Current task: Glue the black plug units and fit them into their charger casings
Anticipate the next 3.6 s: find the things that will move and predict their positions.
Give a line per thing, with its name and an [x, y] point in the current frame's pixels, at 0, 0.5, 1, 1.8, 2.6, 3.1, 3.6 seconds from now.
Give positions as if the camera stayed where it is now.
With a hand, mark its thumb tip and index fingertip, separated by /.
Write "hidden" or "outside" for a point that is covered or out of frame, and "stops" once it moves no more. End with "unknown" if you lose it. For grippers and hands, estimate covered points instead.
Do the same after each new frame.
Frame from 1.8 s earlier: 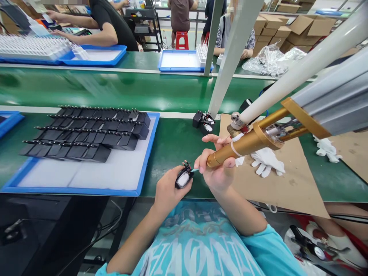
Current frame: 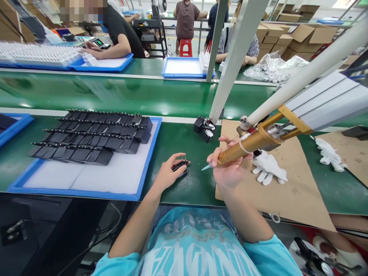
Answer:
left hand: [185, 166]/[186, 156] [180, 168]/[187, 157] [183, 171]/[187, 165] [186, 167]/[185, 167] [186, 171]/[181, 165] [185, 170]/[184, 166] [186, 174]/[184, 166]

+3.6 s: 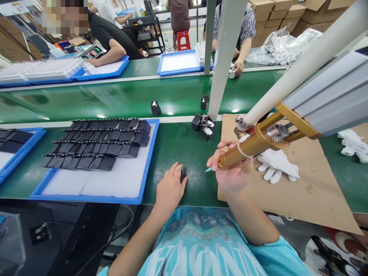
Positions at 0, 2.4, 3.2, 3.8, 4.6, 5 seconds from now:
gold pneumatic glue dispenser: [262, 137] [260, 145] [261, 132] [260, 133] [265, 132] [266, 132]
black charger casing with plug unit: [181, 175] hidden hidden [110, 164] stops
black charger casing with plug unit: [155, 108] [155, 106] [184, 130] [169, 171] [173, 179] [170, 179]
black charger casing with plug unit: [205, 102] [163, 104] [192, 130] [190, 135] stops
left hand: [185, 176]/[183, 167] [159, 107]/[160, 100] [190, 144]/[191, 126] [175, 172]/[169, 171] [182, 181]/[186, 167] [181, 179]/[176, 162]
right hand: [248, 153]/[229, 150] [254, 154]/[231, 145] stops

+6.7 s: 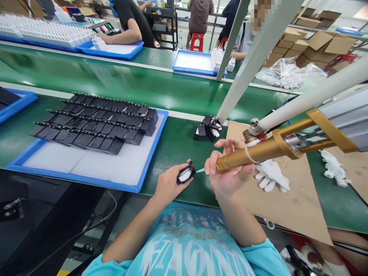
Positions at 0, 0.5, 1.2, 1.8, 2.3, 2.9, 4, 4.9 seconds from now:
gold pneumatic glue dispenser: [279, 144] [273, 146] hidden [286, 131] [301, 107] [291, 93] stops
black charger casing with plug unit: [185, 174] [186, 177] [193, 173] [194, 158] [197, 154] [197, 152] [187, 146] [197, 152]
black charger casing with plug unit: hidden hidden [242, 106] [242, 106] [242, 106] [209, 116] [188, 120] [188, 121]
left hand: [190, 178]/[187, 167] [191, 180]/[188, 171] [200, 177]/[197, 165] [198, 164]/[197, 155] [204, 159]/[201, 150] [202, 157]/[200, 150] [185, 136]/[194, 148] [203, 156]/[200, 149]
right hand: [255, 165]/[232, 142] [254, 165]/[227, 151] [246, 167]/[222, 151] [249, 143]/[251, 139] [260, 138]/[281, 127] [207, 110]/[206, 106] [186, 119]/[182, 114] [237, 160]/[234, 156]

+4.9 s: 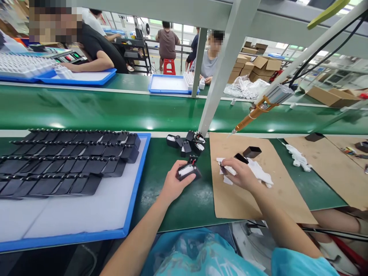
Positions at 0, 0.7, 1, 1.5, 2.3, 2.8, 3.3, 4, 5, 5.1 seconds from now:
gold pneumatic glue dispenser: [257, 111] [257, 111] [257, 111] [257, 111] [257, 111] [257, 111] [258, 116] [266, 134] [260, 140] [261, 140]
black charger casing with plug unit: [187, 171] [196, 176] [195, 176] [196, 178] [189, 169] [191, 173] [189, 176] [192, 179] [85, 182] [88, 182]
black tweezers: [223, 169] [217, 176] [219, 176] [219, 174] stops
left hand: [193, 174]/[189, 167] [202, 183]/[200, 171] [202, 183]/[199, 171] [202, 185]/[199, 174] [195, 174]/[193, 163] [189, 176]/[196, 166] [192, 176]/[192, 170] [192, 173]/[189, 170] [113, 176]/[102, 164] [132, 167]/[122, 153]
right hand: [224, 170]/[221, 167] [209, 177]/[213, 176] [208, 178]/[212, 177] [211, 178]/[215, 175] [225, 162]/[224, 150] [241, 129]/[256, 111] [234, 132]/[240, 117] [234, 152]/[240, 134] [231, 157]/[240, 142] [231, 157]/[240, 142]

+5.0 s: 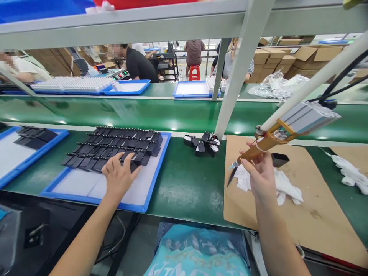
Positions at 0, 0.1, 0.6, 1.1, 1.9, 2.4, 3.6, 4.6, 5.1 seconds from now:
gold pneumatic glue dispenser: [267, 142] [267, 142] [274, 147] [260, 151] [243, 154] [218, 162] [197, 164] [264, 127] [256, 111]
black charger casing with plug unit: [122, 164] [124, 165] [133, 169] stops
black charger casing with plug unit: [189, 140] [189, 140] [184, 145] [185, 189] [183, 191] [188, 194] [193, 190] [202, 167] [200, 172]
left hand: [140, 164]/[134, 154] [153, 159]/[148, 147] [185, 150]/[187, 144] [192, 198]/[190, 170] [187, 196]/[185, 176] [192, 196]/[187, 185] [200, 192]/[194, 182] [202, 173]/[202, 163] [202, 168]/[201, 168]
right hand: [242, 159]/[253, 145] [242, 159]/[253, 145] [244, 165]/[256, 149] [236, 166]/[248, 148] [228, 162]/[230, 146] [218, 172]/[216, 155] [218, 179]/[213, 164] [247, 152]/[266, 138] [234, 177]/[226, 178]

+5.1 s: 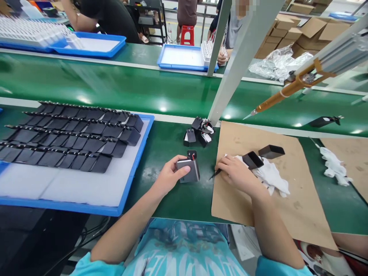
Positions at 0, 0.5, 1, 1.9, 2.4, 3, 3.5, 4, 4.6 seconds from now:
black tweezers: [217, 172] [223, 170] [206, 179] [213, 174] [209, 173] [207, 174] [208, 174] [207, 174] [222, 161]
left hand: [191, 166]/[189, 163] [193, 170]/[192, 160] [188, 168]/[191, 160] [191, 169]/[193, 161] [195, 174]/[193, 161] [196, 177]/[196, 164] [197, 177]/[197, 164] [196, 177]/[196, 164] [188, 175]/[186, 165]
right hand: [225, 171]/[216, 172] [223, 173]/[230, 163] [207, 183]/[200, 176] [211, 175]/[206, 172] [210, 176]/[204, 171] [206, 177]/[200, 173] [205, 177]/[199, 173] [205, 178]/[200, 175] [220, 163]/[216, 158]

